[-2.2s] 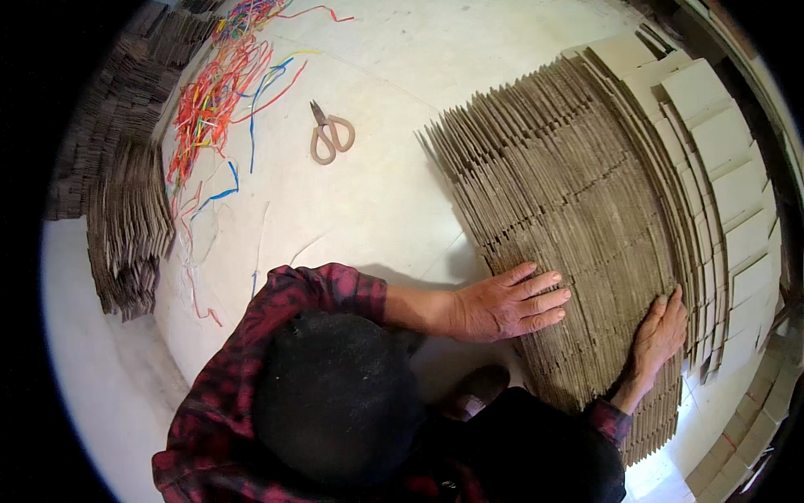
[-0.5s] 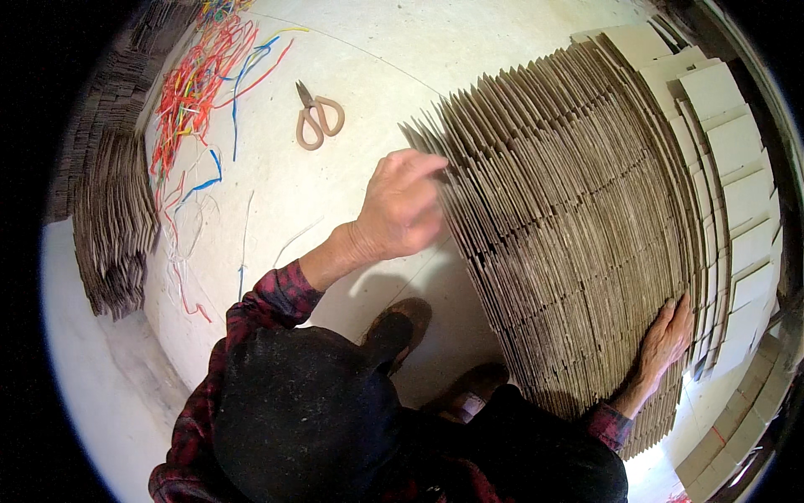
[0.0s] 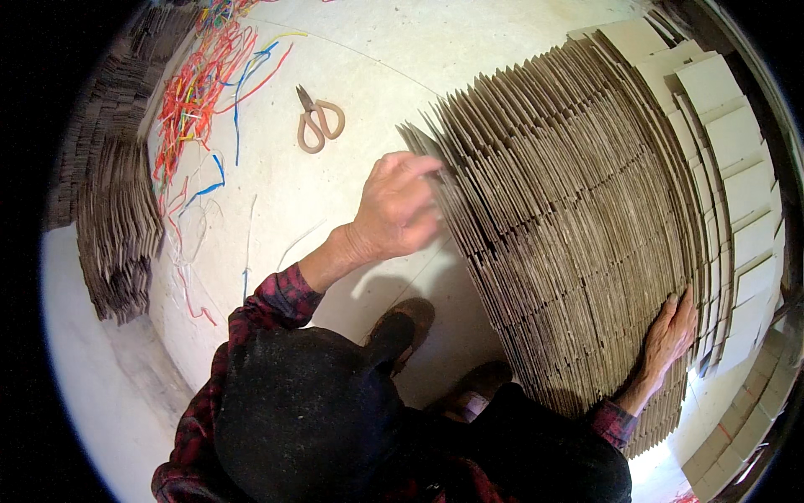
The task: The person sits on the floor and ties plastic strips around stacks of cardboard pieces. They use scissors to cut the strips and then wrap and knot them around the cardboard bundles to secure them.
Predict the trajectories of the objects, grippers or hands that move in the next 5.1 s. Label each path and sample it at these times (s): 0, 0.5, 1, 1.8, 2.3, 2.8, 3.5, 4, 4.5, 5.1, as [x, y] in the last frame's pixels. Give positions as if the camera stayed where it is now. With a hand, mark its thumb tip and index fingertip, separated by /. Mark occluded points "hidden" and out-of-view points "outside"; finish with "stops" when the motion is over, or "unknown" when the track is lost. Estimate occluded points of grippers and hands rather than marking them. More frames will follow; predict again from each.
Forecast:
left hand: [427, 211]/[416, 206] [428, 210]/[414, 204] [436, 207]/[415, 200] [442, 210]/[417, 197] [442, 207]/[416, 195] [455, 202]/[424, 190] [460, 175]/[462, 151] [471, 168]/[466, 149] [486, 174]/[464, 153] [513, 157]/[498, 135]

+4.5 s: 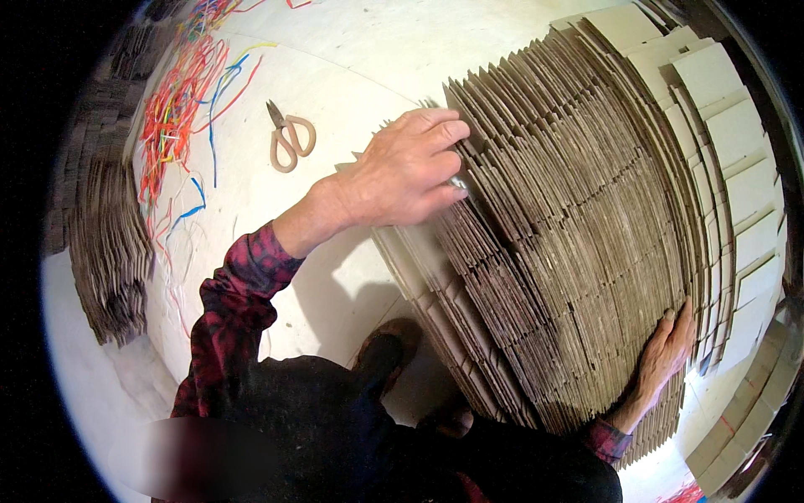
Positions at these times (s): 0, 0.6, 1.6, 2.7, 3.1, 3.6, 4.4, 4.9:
thick stack of flat cardboard pieces: [546, 239] [544, 240] [552, 233] [557, 239] [558, 236] [553, 237] [573, 282] [584, 328]
thin bunch of cardboard sheets: hidden hidden hidden hidden hidden hidden [660, 226] [672, 259]
left hand: [460, 194]/[434, 173] [489, 174]/[470, 149] [515, 156]/[497, 134] [541, 129]/[525, 111] [548, 112]/[549, 92] [555, 97]/[558, 84] [563, 105]/[570, 84] [643, 293]/[650, 262]
right hand: [672, 312]/[691, 299] [672, 313]/[691, 299] [671, 314]/[689, 301] [668, 315]/[689, 301] [668, 315]/[689, 302] [667, 316]/[688, 300] [673, 283]/[693, 274] [673, 288]/[688, 284]

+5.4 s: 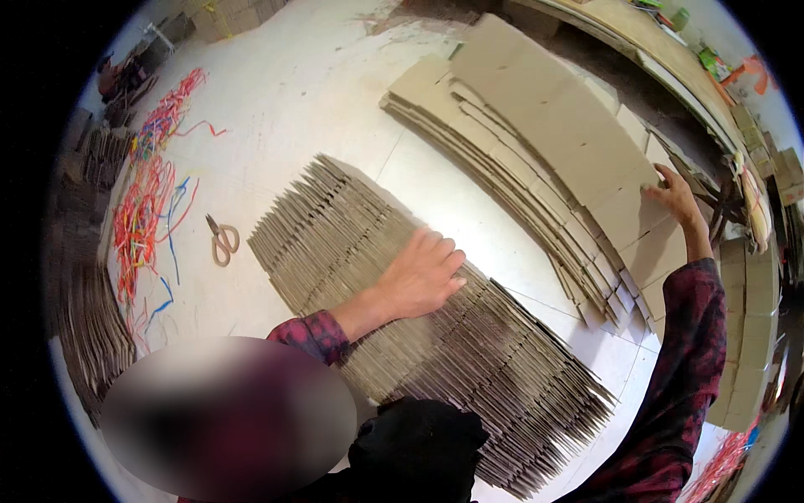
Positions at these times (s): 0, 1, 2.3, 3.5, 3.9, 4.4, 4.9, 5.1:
thick stack of flat cardboard pieces: [421, 314] [419, 255] [209, 448] [250, 494] [248, 494] [240, 483] stops
white plastic strip: hidden [215, 388] [215, 388] [215, 388] [253, 380] [213, 395] [201, 446] [190, 474]
left hand: [458, 283]/[458, 259] [414, 382]/[403, 353] [215, 485]/[223, 450] [198, 489]/[180, 482] [198, 485]/[178, 477] [195, 481]/[176, 473] stops
right hand: [645, 187]/[653, 164] [477, 267]/[471, 273] [124, 459]/[114, 420] [183, 447]/[179, 430] [248, 373]/[248, 370] [195, 406]/[192, 382] [152, 438]/[154, 438] [161, 483]/[161, 480]

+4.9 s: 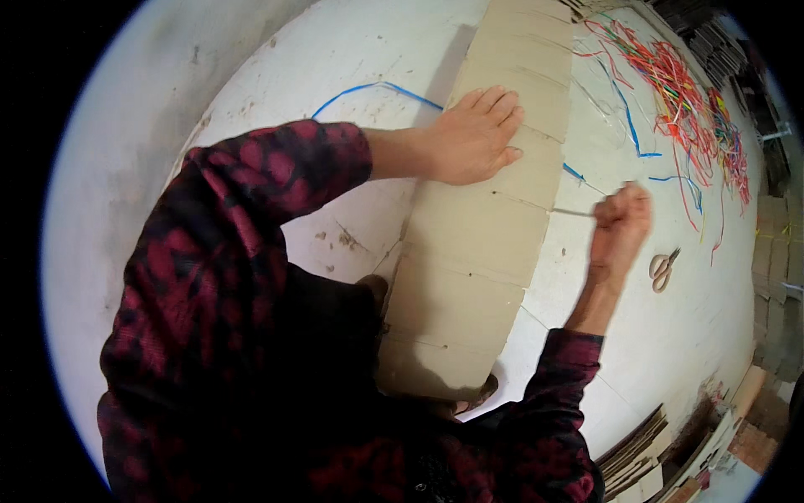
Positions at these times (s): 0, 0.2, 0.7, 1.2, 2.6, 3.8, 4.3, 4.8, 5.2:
thick stack of flat cardboard pieces: [487, 207] [490, 216] [486, 183] stops
white plastic strip: [578, 214] [567, 187] [458, 142] [472, 156] [461, 153] [466, 154] [457, 151] [462, 169] [454, 156]
left hand: [517, 149]/[523, 113] [519, 139]/[520, 115] [414, 191]/[407, 185] [406, 180]/[404, 179] [449, 151]/[455, 151] [435, 156]/[426, 172] [435, 117]/[427, 139] [432, 120]/[417, 145] [427, 128]/[437, 144]
right hand: [636, 188]/[632, 186] [586, 136]/[584, 133] [490, 152]/[487, 147] [486, 163]/[482, 156] [464, 160]/[461, 160] [487, 132]/[484, 142] [467, 139]/[468, 144] [488, 156]/[497, 155] [466, 136]/[475, 148]

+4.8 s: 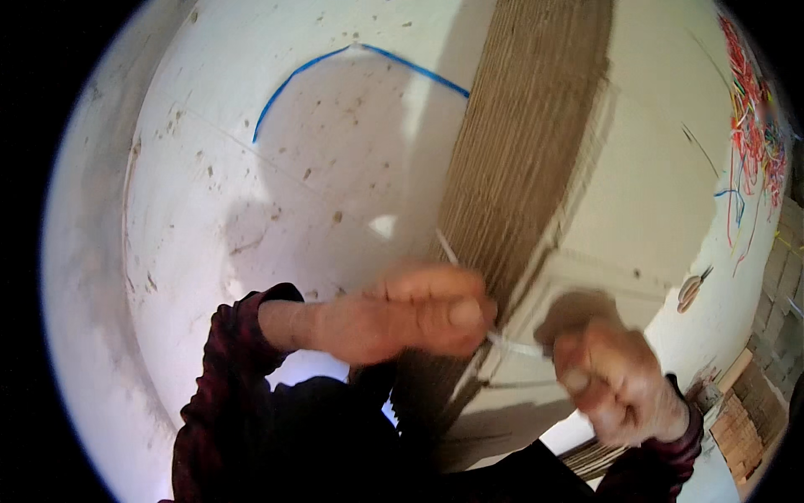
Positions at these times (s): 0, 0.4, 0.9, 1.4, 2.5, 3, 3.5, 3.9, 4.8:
thick stack of flat cardboard pieces: [565, 239] [565, 239] [565, 239] [565, 239] [565, 239] [565, 239] [565, 239] [565, 239] [530, 204]
white plastic strip: [513, 345] [505, 304] [475, 318] [490, 300] [603, 346] [598, 332] [494, 273] [533, 307] [533, 307]
blue and white plastic strip: [377, 52] [377, 52] [377, 52] [377, 52] [377, 52] [377, 52] [377, 52] [608, 161] [555, 129]
left hand: [471, 321]/[439, 349] [455, 303]/[473, 315] [484, 333]/[486, 326] [479, 340]/[483, 326] [451, 305]/[465, 298] [442, 327]/[437, 326] [437, 304]/[445, 289] [684, 194]/[725, 89] [625, 189]/[665, 124]
right hand: [565, 377]/[578, 379] [536, 345]/[546, 355] [456, 402]/[438, 382] [510, 349]/[484, 320] [481, 344]/[493, 348] [488, 342]/[492, 351] [569, 303]/[574, 300] [663, 243]/[669, 237] [634, 164]/[636, 158]

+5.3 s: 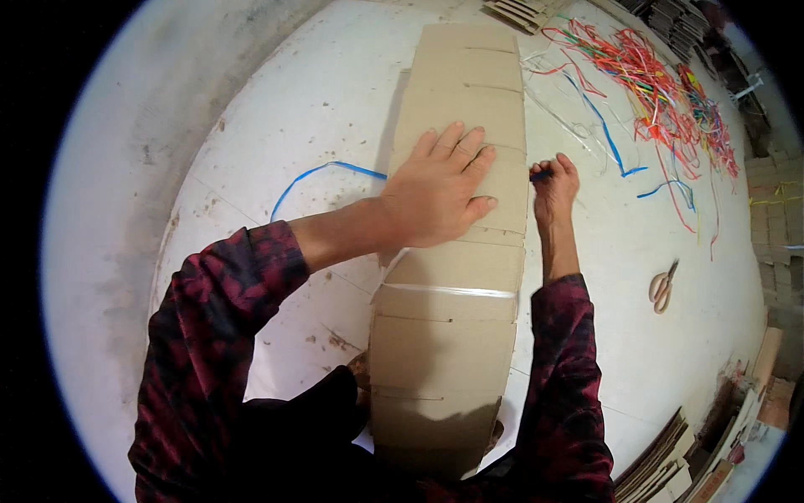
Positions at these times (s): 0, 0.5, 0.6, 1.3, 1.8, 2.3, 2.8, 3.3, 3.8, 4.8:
thick stack of flat cardboard pieces: [452, 245] [450, 241] [450, 241] [458, 240] [458, 244] [468, 238] stops
blue and white plastic strip: [538, 176] [576, 210] [569, 201] [565, 177] [482, 95] [490, 120] [464, 126] [483, 117] [494, 133] [497, 144]
left hand: [483, 202]/[489, 151] [417, 118]/[410, 97] [374, 102]/[380, 109] [442, 164]/[444, 121] [406, 149]/[408, 134] [389, 169]/[385, 169] [402, 123]/[408, 122] [402, 117]/[418, 118] [415, 117]/[418, 112] [378, 115]/[388, 122]
right hand: [548, 163]/[556, 155] [588, 163]/[579, 161] [580, 151]/[570, 150] [561, 118]/[550, 121] [470, 106]/[473, 117] [465, 122]/[466, 120] [449, 126]/[443, 123] [417, 120]/[422, 124] [433, 104]/[421, 110] [416, 81]/[425, 96]

